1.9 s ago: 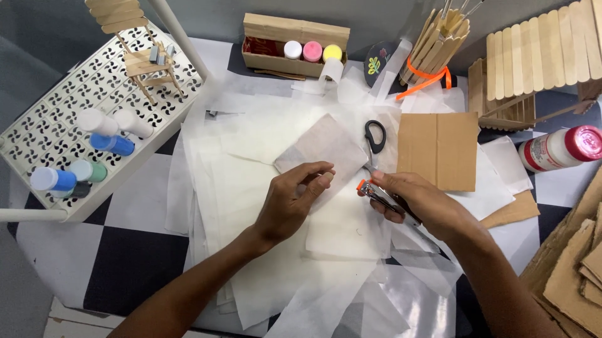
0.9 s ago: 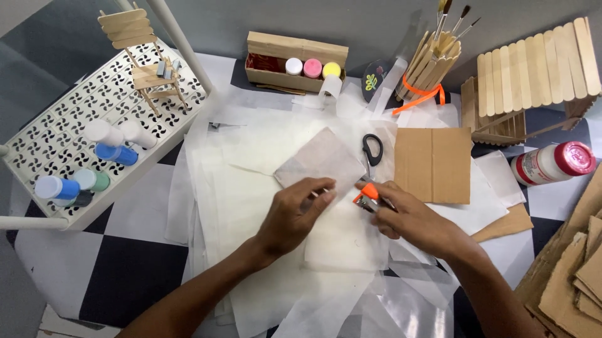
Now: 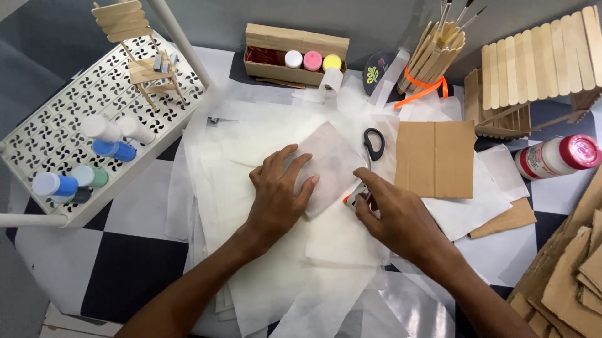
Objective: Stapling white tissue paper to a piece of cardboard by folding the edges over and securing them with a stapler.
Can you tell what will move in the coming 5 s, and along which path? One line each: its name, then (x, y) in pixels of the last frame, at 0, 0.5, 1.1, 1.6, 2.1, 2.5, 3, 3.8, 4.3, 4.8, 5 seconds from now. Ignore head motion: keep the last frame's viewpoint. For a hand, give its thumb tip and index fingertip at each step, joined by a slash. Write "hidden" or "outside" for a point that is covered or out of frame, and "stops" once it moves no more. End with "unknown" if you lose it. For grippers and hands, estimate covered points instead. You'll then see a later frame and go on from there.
metal stapler with orange tips: (360, 196) (361, 190) (353, 200) (364, 205) (375, 207) (382, 209) (383, 207) (380, 202) (375, 207) stops
left hand: (315, 176)/(309, 158) (323, 179)/(330, 173) (330, 194)/(329, 175) (331, 187)/(332, 171) (321, 177)/(323, 169) (322, 177)/(324, 169) (323, 179)/(325, 171) (324, 182)/(327, 174) (326, 182)/(328, 174) (339, 200)/(338, 183) (353, 231)/(353, 191)
right hand: (357, 201)/(355, 170) (368, 200)/(375, 188) (358, 214)/(355, 194) (354, 212)/(351, 199) (370, 192)/(358, 209) (366, 187)/(361, 207) (374, 177)/(365, 204) (373, 205)/(367, 193) (374, 217)/(366, 202) (383, 205)/(367, 193) (378, 204)/(363, 189)

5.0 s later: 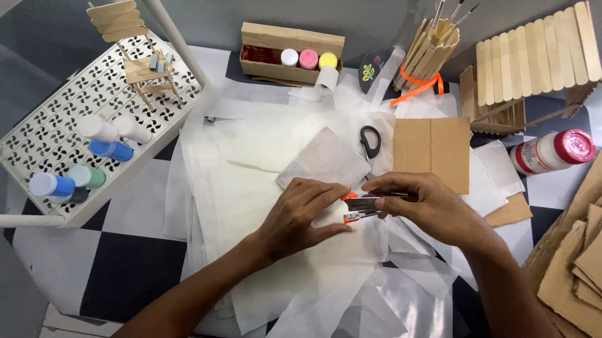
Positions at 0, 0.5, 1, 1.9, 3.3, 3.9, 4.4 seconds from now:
metal stapler with orange tips: (369, 206) (365, 208) (364, 210) (388, 200) (381, 176) (376, 190) (393, 188)
cardboard wrapped in white tissue: (323, 168) (323, 168) (323, 168) (325, 175) (308, 153) (327, 163) (339, 159)
left hand: (350, 228)/(349, 189) (341, 216)/(346, 198) (339, 217)/(343, 207) (313, 173)/(300, 144) (281, 150)/(272, 141) (305, 169)/(292, 156) (319, 168)/(312, 156)
right hand: (375, 201)/(360, 187) (372, 208)/(354, 191) (369, 206)/(354, 196) (376, 205)/(384, 212) (379, 185)/(364, 161) (342, 199)/(359, 195) (353, 189)/(376, 185)

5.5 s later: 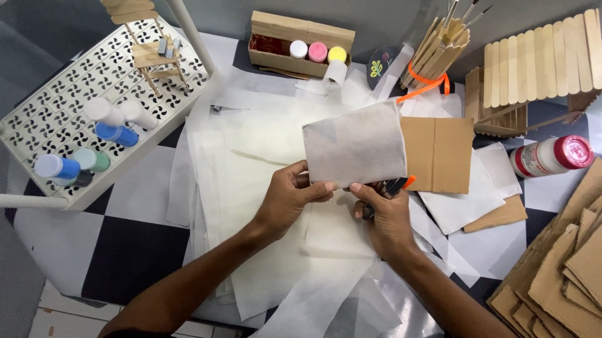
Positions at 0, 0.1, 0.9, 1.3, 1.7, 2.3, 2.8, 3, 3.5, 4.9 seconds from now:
metal stapler with orange tips: (389, 190) (384, 181) (353, 201) (357, 204) (358, 205) (371, 190) (363, 194) (355, 199) (370, 198) (359, 205)
cardboard wrapped in white tissue: (355, 146) (344, 137) (343, 144) (342, 146) (344, 148) (325, 128) (325, 129) (327, 129) (327, 131) (341, 146)
left hand: (339, 184)/(331, 169) (331, 177)/(324, 160) (336, 183)/(327, 171) (339, 184)/(329, 174) (341, 186)/(332, 177) (322, 171)/(312, 159) (323, 171)/(314, 160) (324, 170)/(313, 160) (324, 172)/(314, 161) (341, 187)/(331, 176)
right hand: (350, 186)/(363, 178) (355, 177)/(360, 178) (352, 178)/(340, 199) (347, 177)/(340, 199) (345, 181)/(341, 200) (365, 193)/(367, 179) (351, 193)/(361, 186) (347, 199)/(355, 194) (371, 204)/(362, 178) (345, 181)/(344, 189)

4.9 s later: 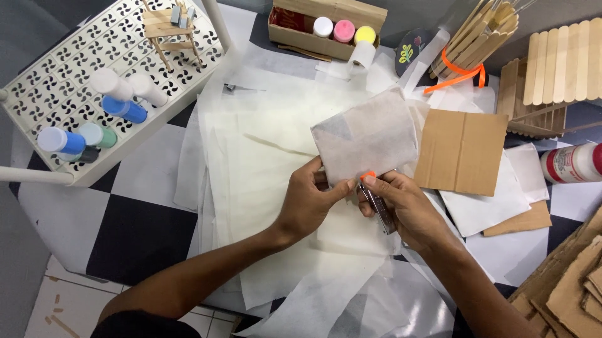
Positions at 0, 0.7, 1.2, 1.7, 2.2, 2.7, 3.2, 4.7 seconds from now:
metal stapler with orange tips: (377, 202) (380, 202) (389, 195) (399, 182) (383, 181) (371, 183) (375, 189) (383, 198)
cardboard wrapped in white tissue: (365, 138) (368, 138) (357, 128) (357, 133) (357, 132) (358, 129) (357, 126) (366, 135)
left hand: (361, 182)/(350, 169) (362, 182)/(351, 167) (352, 170)/(340, 159) (352, 173)/(338, 158) (354, 171)/(339, 155) (353, 168)/(339, 154) (350, 165)/(338, 155) (360, 177)/(347, 164)
right hand: (365, 175)/(362, 184) (366, 175)/(361, 185) (382, 170)/(370, 188) (400, 190)/(393, 167) (380, 189)/(381, 174) (369, 190)/(371, 181) (372, 186)/(377, 182) (375, 181)/(367, 190)

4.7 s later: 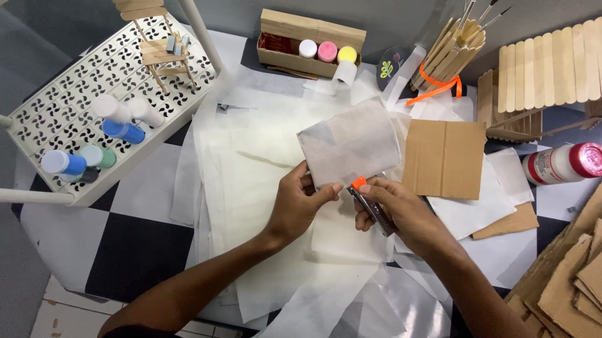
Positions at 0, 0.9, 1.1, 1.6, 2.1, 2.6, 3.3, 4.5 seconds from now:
metal stapler with orange tips: (371, 205) (369, 206) (369, 207) (377, 195) (411, 178) (407, 179) (429, 168) (439, 157)
cardboard wrapped in white tissue: (350, 146) (350, 148) (351, 148) (346, 138) (348, 139) (350, 142) (375, 128) (373, 136)
left hand: (345, 184)/(334, 173) (345, 187)/(335, 178) (347, 188)/(336, 179) (340, 179)/(330, 168) (328, 178)/(323, 171) (344, 186)/(334, 170) (319, 160)/(318, 146) (331, 174)/(328, 170)
right hand: (361, 188)/(355, 197) (357, 189)/(356, 198) (357, 188)/(356, 201) (372, 180)/(364, 183) (387, 169)/(400, 155) (381, 172)/(406, 155) (404, 160)/(429, 144) (412, 162)/(432, 138)

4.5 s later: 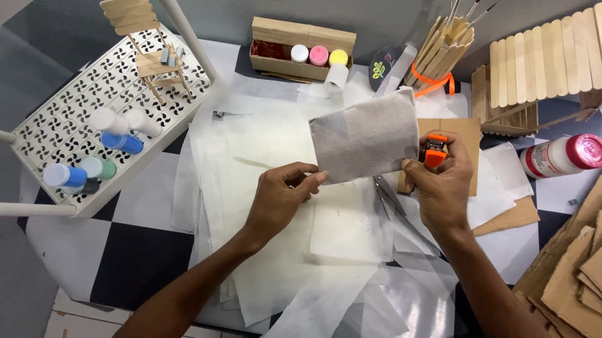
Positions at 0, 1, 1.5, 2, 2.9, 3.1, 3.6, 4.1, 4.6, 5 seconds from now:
metal stapler with orange tips: (432, 155) (434, 153) (433, 153) (435, 153) (432, 155) (433, 155) (427, 158) (428, 153) (361, 211) (361, 217)
cardboard wrapped in white tissue: (365, 137) (366, 137) (368, 135) (374, 134) (374, 139) (373, 140) (366, 140) (361, 138) (355, 130) (357, 140)
left hand: (324, 176)/(322, 172) (324, 176)/(325, 179) (324, 176)/(322, 159) (318, 172)/(322, 161) (322, 175)/(332, 179) (332, 187)/(333, 180) (341, 184)/(339, 170) (330, 183)/(330, 168) (333, 183)/(330, 168) (334, 186)/(332, 175)
right hand: (405, 161)/(424, 137) (406, 161)/(424, 137) (408, 162)/(425, 135) (409, 161)/(427, 134) (413, 160)/(432, 134) (412, 160)/(430, 134) (410, 163)/(426, 137) (403, 161)/(418, 138) (351, 185)/(338, 188) (348, 188)/(341, 202)

